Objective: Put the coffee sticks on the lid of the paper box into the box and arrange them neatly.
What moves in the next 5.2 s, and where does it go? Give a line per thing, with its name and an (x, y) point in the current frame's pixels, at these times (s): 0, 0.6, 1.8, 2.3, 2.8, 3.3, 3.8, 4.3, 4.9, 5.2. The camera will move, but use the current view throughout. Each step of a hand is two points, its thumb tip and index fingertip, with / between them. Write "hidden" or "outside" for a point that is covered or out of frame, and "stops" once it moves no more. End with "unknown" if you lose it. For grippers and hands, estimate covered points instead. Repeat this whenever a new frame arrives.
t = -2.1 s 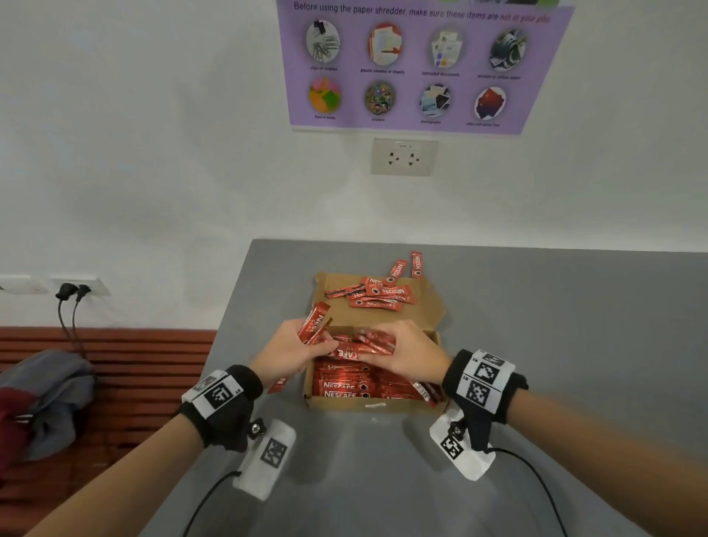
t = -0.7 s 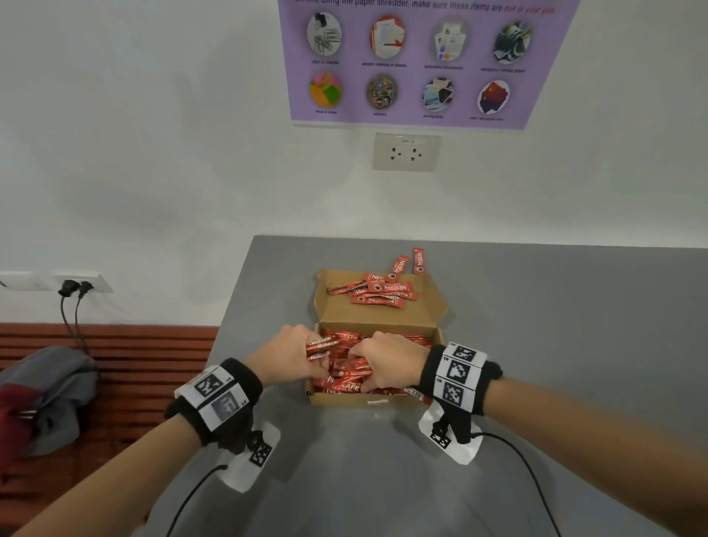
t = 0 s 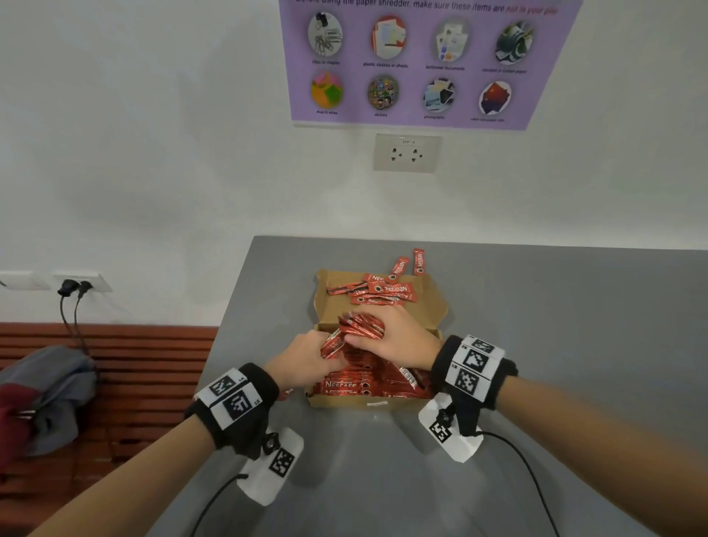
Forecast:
bunch of red coffee sticks: (363, 327) (384, 317) (381, 318) (367, 312) (346, 370) (351, 365) (352, 369) (355, 376) (376, 320) (380, 314)
small bunch of red coffee sticks: (331, 347) (297, 336) (296, 318) (309, 312) (305, 323) (314, 345) (321, 364) (331, 368) (334, 338) (335, 343)
left hand: (351, 357)/(349, 358) (318, 312)/(330, 331) (328, 328)/(328, 325) (336, 318)/(337, 318) (323, 337)/(327, 338) (328, 374)/(326, 371) (330, 397)/(329, 389) (335, 396)/(333, 382) (351, 344)/(349, 354) (350, 356)/(346, 358)
right hand: (344, 337)/(343, 320) (366, 326)/(361, 311) (359, 334)/(364, 302) (343, 315)/(349, 307) (348, 390)/(336, 362) (346, 389)/(346, 376) (356, 396)/(347, 379) (357, 400)/(351, 383) (357, 328)/(358, 318) (357, 320)/(356, 310)

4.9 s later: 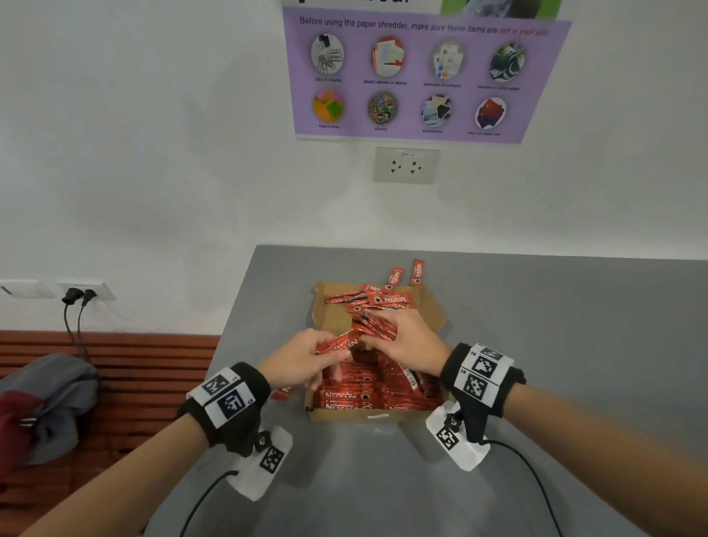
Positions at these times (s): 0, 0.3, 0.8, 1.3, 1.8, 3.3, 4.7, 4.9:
bunch of red coffee sticks: (376, 327) (379, 321) (383, 321) (368, 320) (362, 374) (363, 378) (390, 339) (390, 336)
small bunch of red coffee sticks: (334, 344) (336, 350) (305, 323) (320, 320) (330, 366) (330, 368) hidden hidden
left hand: (351, 351)/(349, 360) (350, 363)/(346, 365) (317, 321)/(320, 332) (350, 332)/(346, 334) (336, 402)/(330, 368) (345, 393)/(339, 386) (341, 345)/(343, 335) (344, 348)/(343, 342)
right hand: (358, 335)/(358, 326) (357, 326)/(356, 317) (367, 328)/(365, 317) (346, 324)/(352, 300) (349, 391)/(345, 371) (362, 399)/(362, 383) (385, 351)/(365, 318) (375, 342)/(366, 316)

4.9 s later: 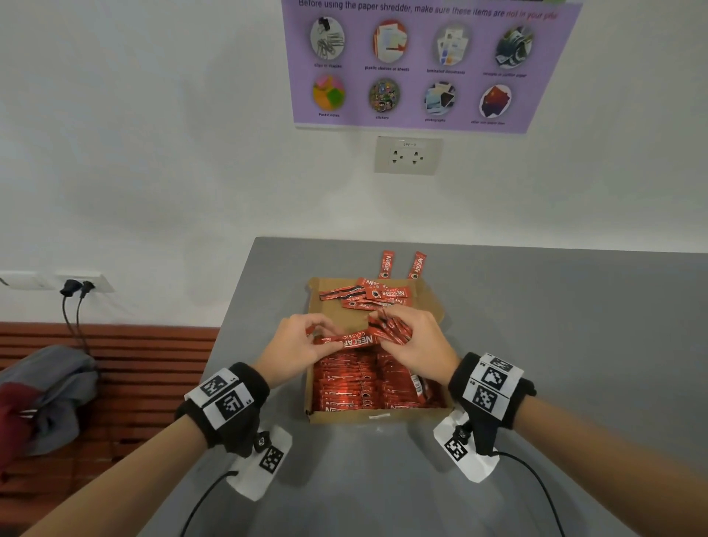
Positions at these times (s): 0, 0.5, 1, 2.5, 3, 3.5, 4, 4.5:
bunch of red coffee sticks: (391, 330) (367, 332) (363, 359) (347, 377) (362, 361) (359, 363) (360, 356) (382, 304)
left hand: (344, 342)/(343, 335) (351, 370)/(342, 360) (335, 397)/(337, 391) (339, 400)/(337, 392) (331, 376)/(332, 375) (325, 376)/(327, 379) (329, 371)/(328, 373) (311, 302)/(324, 307)
right hand: (375, 335)/(366, 310) (354, 340)/(353, 331) (345, 373)/(352, 362) (352, 380)/(350, 375) (359, 377)/(361, 366) (358, 388)/(359, 373) (359, 374)/(361, 358) (364, 309)/(366, 303)

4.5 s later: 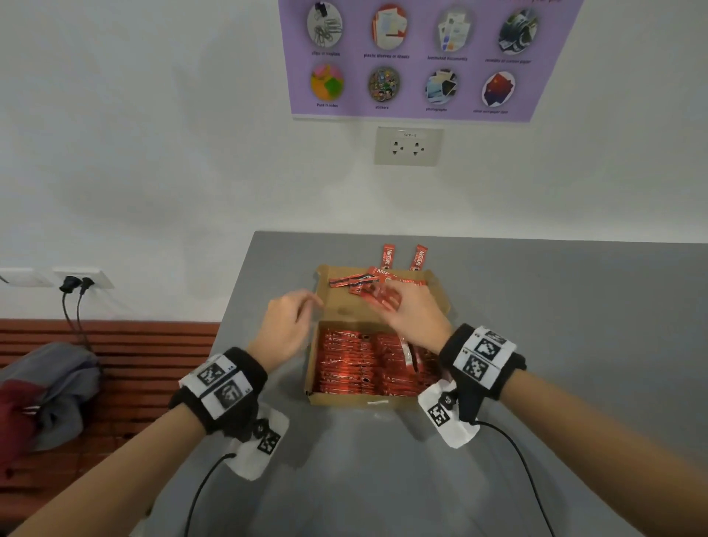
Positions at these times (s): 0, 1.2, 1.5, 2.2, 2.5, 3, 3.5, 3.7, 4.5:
bunch of red coffee sticks: (383, 299) (377, 311) (369, 317) (388, 301) (386, 324) (371, 296) (343, 312) (342, 320) (337, 323)
left hand: (311, 298)/(325, 303) (354, 322)/(353, 316) (344, 301)/(359, 306) (347, 321)/(353, 316) (338, 315)/(349, 307) (343, 339)/(349, 329) (353, 364)/(350, 326) (352, 364)/(350, 329) (352, 365)/(345, 329)
right hand: (365, 304)/(367, 298) (354, 319)/(356, 298) (364, 322)/(360, 309) (367, 302)/(371, 297) (362, 331)/(366, 321) (365, 307)/(371, 303) (346, 315)/(350, 320) (354, 320)/(356, 322) (348, 326)/(354, 321)

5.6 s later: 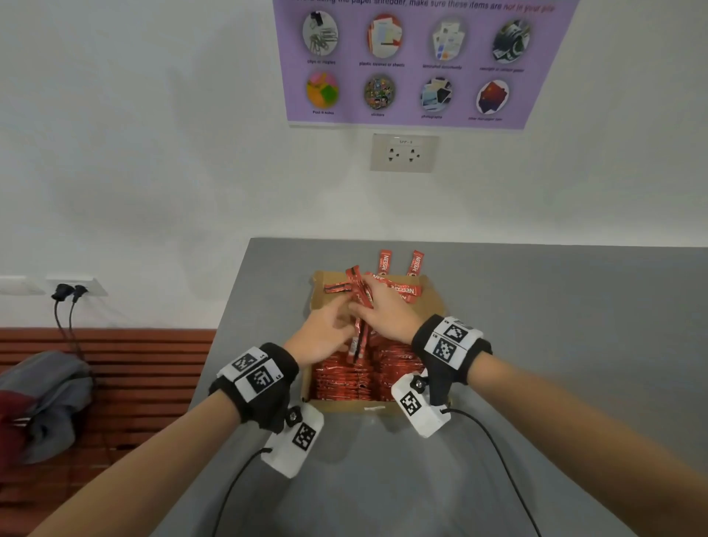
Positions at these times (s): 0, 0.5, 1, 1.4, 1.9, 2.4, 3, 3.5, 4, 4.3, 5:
bunch of red coffee sticks: (362, 304) (389, 281) (367, 306) (360, 300) (338, 317) (332, 322) (351, 304) (358, 313) stops
left hand: (357, 325)/(362, 291) (345, 330)/(341, 326) (341, 325)/(348, 299) (341, 312)/(340, 289) (341, 353)/(341, 337) (339, 356)/(342, 338) (336, 359)/(342, 331) (348, 357)/(341, 334) (334, 339)/(339, 334) (330, 333)/(338, 331) (336, 329)/(340, 331)
right hand: (349, 304)/(351, 281) (375, 284)/(377, 280) (355, 319)/(355, 302) (348, 311)/(351, 299) (337, 319)/(339, 321) (342, 328)/(351, 325) (353, 316)/(362, 311) (354, 332)/(365, 310) (355, 328)/(358, 310) (348, 335)/(355, 308) (353, 333)/(353, 308)

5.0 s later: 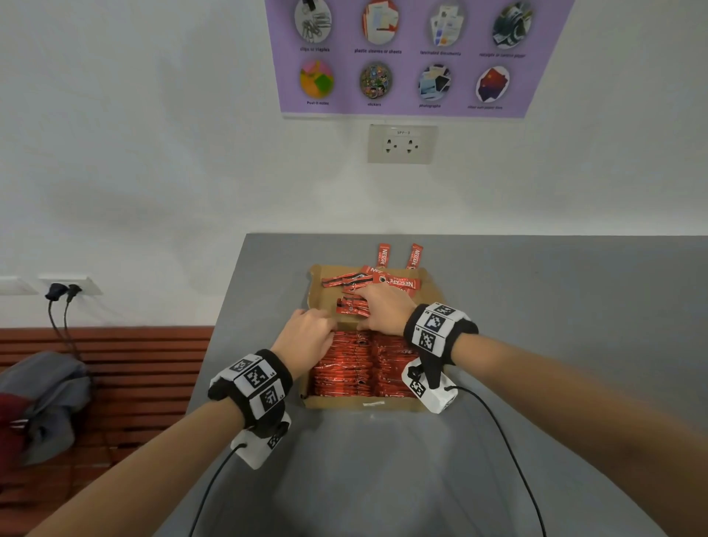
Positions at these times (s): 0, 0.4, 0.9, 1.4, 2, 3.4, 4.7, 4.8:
bunch of red coffee sticks: (354, 307) (377, 293) (399, 336) (407, 342) (414, 316) (407, 343) (419, 321) (417, 323)
left hand: (335, 326)/(339, 328) (360, 344)/(358, 325) (379, 361)/(387, 341) (386, 359)/(392, 347) (387, 348)/(385, 348) (390, 364)/(389, 350) (390, 349)/(390, 328) (390, 349)/(390, 328)
right hand: (353, 329)/(352, 305) (369, 309)/(374, 293) (400, 358)/(399, 342) (412, 370)/(406, 349) (411, 332)/(417, 331) (417, 346)/(414, 343) (412, 336)/(417, 327) (414, 335)/(420, 332)

